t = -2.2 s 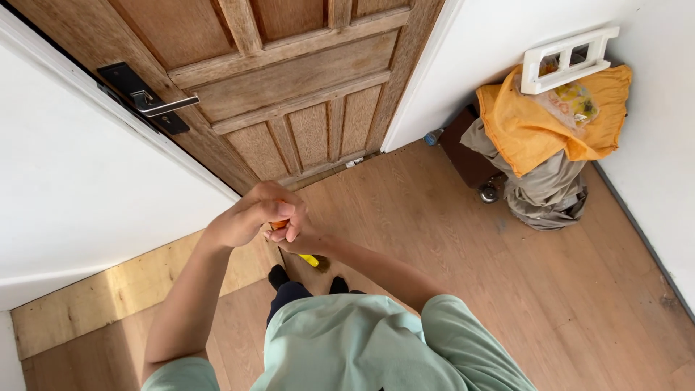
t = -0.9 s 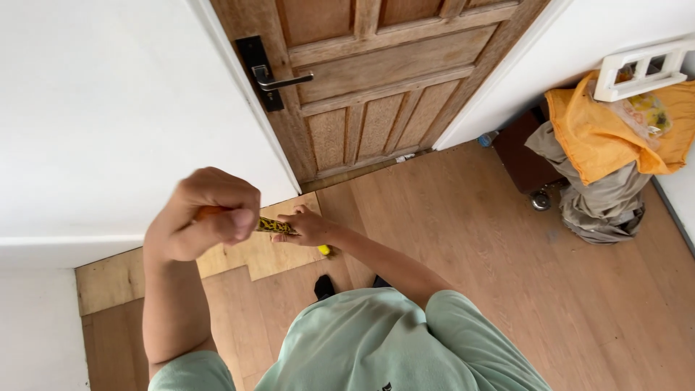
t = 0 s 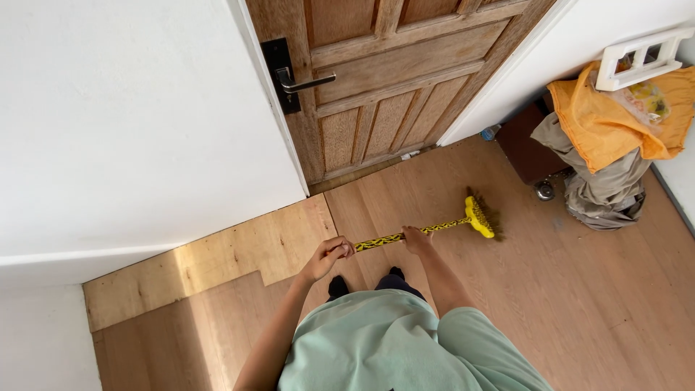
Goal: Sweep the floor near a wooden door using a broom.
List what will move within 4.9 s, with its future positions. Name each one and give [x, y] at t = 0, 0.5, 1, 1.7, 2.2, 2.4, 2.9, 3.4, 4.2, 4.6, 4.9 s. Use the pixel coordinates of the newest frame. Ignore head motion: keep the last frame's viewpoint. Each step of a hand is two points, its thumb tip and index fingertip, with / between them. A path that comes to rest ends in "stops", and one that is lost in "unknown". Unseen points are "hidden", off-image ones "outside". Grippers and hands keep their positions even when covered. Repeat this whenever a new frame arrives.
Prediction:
yellow broom with black-patterned handle: [410, 234] [318, 223] [367, 238] [464, 227] [403, 252] [397, 253] [425, 229] [386, 210] [306, 222] [373, 215] [396, 214]
left hand: [345, 246]/[347, 256] [257, 168]/[258, 196] [321, 203]/[322, 219] [420, 252]/[420, 259] [457, 251]/[439, 287] [460, 240]/[438, 252] [382, 225]/[384, 245] [303, 194]/[308, 210] [222, 193]/[223, 209] [313, 204]/[316, 214] [335, 220]/[333, 229]
right hand: [399, 240]/[402, 235] [303, 227]/[304, 219] [345, 246]/[346, 238] [442, 231]/[436, 226] [358, 258]/[359, 245] [352, 258]/[347, 249] [409, 234]/[412, 232] [369, 217]/[376, 214] [290, 231]/[298, 227] [364, 221]/[368, 220] [387, 217]/[388, 216]

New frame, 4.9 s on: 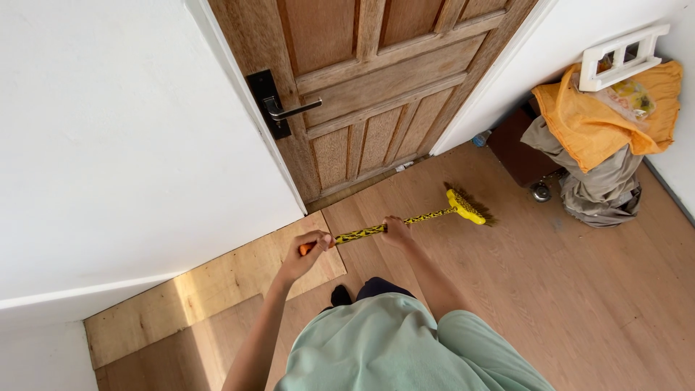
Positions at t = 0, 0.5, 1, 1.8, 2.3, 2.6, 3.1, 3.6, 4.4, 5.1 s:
yellow broom with black-patterned handle: [391, 226] [347, 218] [429, 192] [449, 162] [442, 172] [454, 180] [423, 196] [323, 271] [397, 244] [327, 309]
left hand: [328, 239]/[328, 249] [369, 190]/[344, 205] [432, 170]/[424, 182] [451, 123]/[445, 151] [493, 141]/[482, 152] [444, 161]/[441, 176] [372, 189]/[376, 211] [313, 267]/[302, 281] [343, 256]/[345, 268] [308, 349]/[306, 350]
right hand: [383, 228]/[384, 227] [320, 230]/[327, 227] [405, 205]/[403, 200] [406, 184]/[395, 184] [399, 199]/[395, 196] [430, 195]/[430, 197] [402, 208]/[408, 210] [299, 288]/[297, 279] [389, 245]/[389, 246] [310, 318]/[314, 317]

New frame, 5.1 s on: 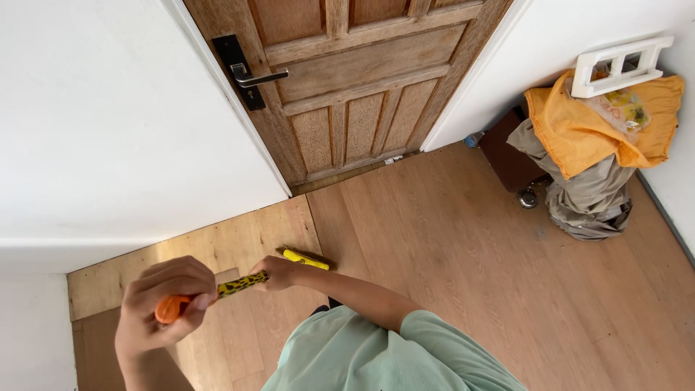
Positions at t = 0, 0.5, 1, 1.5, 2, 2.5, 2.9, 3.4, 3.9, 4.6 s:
yellow broom with black-patterned handle: [261, 277] [373, 251] [432, 250] [352, 311] [401, 275] [361, 235] [205, 228] [257, 224] [373, 215] [326, 182]
left hand: [207, 298]/[205, 299] [317, 262]/[320, 263] [393, 261]/[394, 273] [447, 340]/[419, 355] [380, 301]/[368, 302] [293, 225]/[288, 240] [153, 155]/[151, 185] [201, 192]/[191, 213] [331, 200]/[325, 211] [342, 117]/[338, 136]
right hand: [256, 289]/[261, 290] [361, 255]/[366, 256] [409, 247]/[426, 254] [314, 301]/[319, 307] [377, 273]/[384, 278] [356, 238]/[363, 240] [207, 241]/[229, 245] [255, 234]/[269, 238] [365, 222]/[367, 222] [294, 202]/[302, 205]

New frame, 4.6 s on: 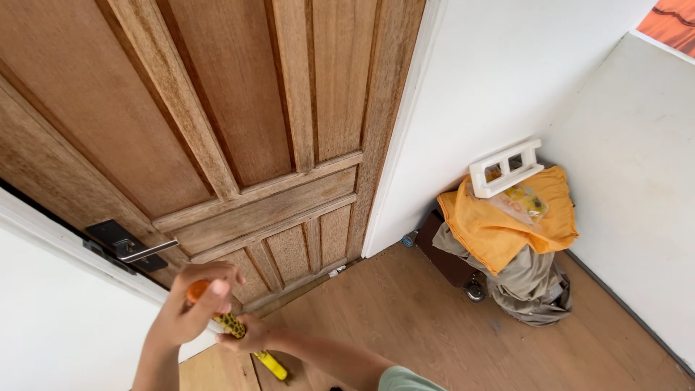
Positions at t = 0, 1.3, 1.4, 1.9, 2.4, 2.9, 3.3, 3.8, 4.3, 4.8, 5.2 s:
yellow broom with black-patterned handle: [238, 329] [187, 329] [132, 355] [144, 368] [287, 340] [111, 370] [146, 374] [336, 311] [296, 300] [267, 324] [319, 297]
left hand: [218, 288]/[227, 296] [44, 319]/[54, 345] outside [6, 366]/[15, 386] [190, 380]/[188, 389] outside [25, 380]/outside [271, 322]/[270, 334] [217, 264]/[218, 295] [253, 306]/[252, 323] [261, 290]/[255, 308]
right hand: [217, 345]/[227, 345] [194, 331]/[206, 340] [141, 360]/[167, 362] [161, 370]/[180, 372] [283, 331]/[284, 334] [141, 368]/[156, 370] [154, 379]/[171, 381] [319, 309]/[322, 312] [287, 301]/[289, 310] [247, 329]/[255, 331] [313, 301]/[324, 303]

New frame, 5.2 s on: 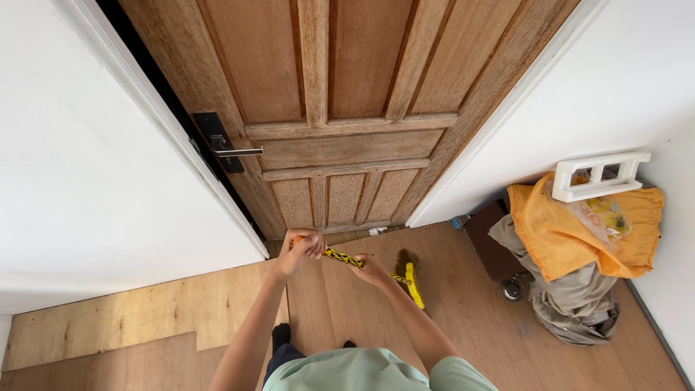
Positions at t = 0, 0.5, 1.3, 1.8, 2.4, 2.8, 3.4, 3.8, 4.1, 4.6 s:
yellow broom with black-patterned handle: [361, 263] [278, 259] [370, 281] [428, 291] [401, 270] [409, 263] [504, 239] [414, 251] [388, 248] [484, 253]
wooden panel door with lever handle: [350, 133] [350, 133] [352, 138] [365, 138] [363, 135] [363, 139] [366, 138] stops
left hand: [318, 237]/[307, 252] [256, 202]/[244, 227] [277, 164]/[272, 137] [272, 175]/[265, 139] [264, 181]/[256, 136] [265, 185]/[252, 142] [265, 183]/[252, 145] [263, 179]/[256, 143] [262, 175]/[261, 140] [268, 174]/[263, 137]
right hand: [348, 264]/[357, 270] [294, 301]/[296, 294] [350, 283]/[351, 277] [410, 293]/[410, 285] [378, 271]/[389, 275] [395, 272]/[398, 266] [487, 247]/[493, 243] [401, 259]/[396, 239] [382, 253]/[371, 250] [473, 255]/[465, 250]

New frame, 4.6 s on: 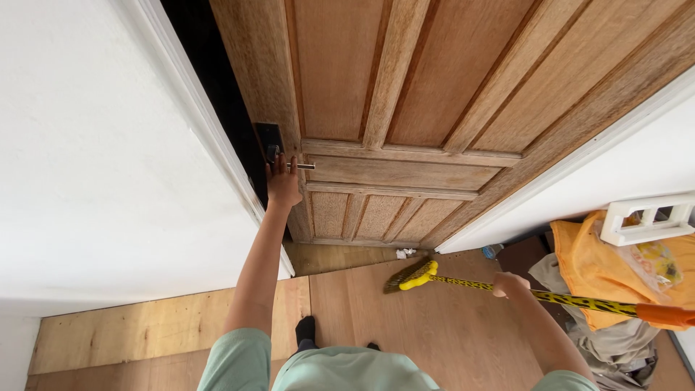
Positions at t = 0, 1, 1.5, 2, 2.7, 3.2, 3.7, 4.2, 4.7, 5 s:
yellow broom with black-patterned handle: [515, 291] [427, 290] [570, 301] [490, 269] [429, 275] [586, 278] [512, 240] [406, 284] [575, 323] [577, 309]
left hand: [295, 192]/[293, 154] [287, 204]/[275, 164] [293, 197]/[277, 162] [296, 197]/[281, 162] [300, 189]/[285, 174] [294, 193]/[281, 186] [299, 197]/[277, 158] [286, 199]/[278, 160] [293, 196]/[279, 159] [286, 196]/[277, 158]
right hand: [502, 293]/[493, 284] [411, 294]/[401, 285] [557, 304]/[547, 296] [482, 280]/[486, 277] [414, 283]/[414, 275] [576, 270]/[582, 259] [497, 257]/[506, 255] [396, 287]/[392, 282] [554, 326]/[567, 328] [565, 306]/[565, 311]

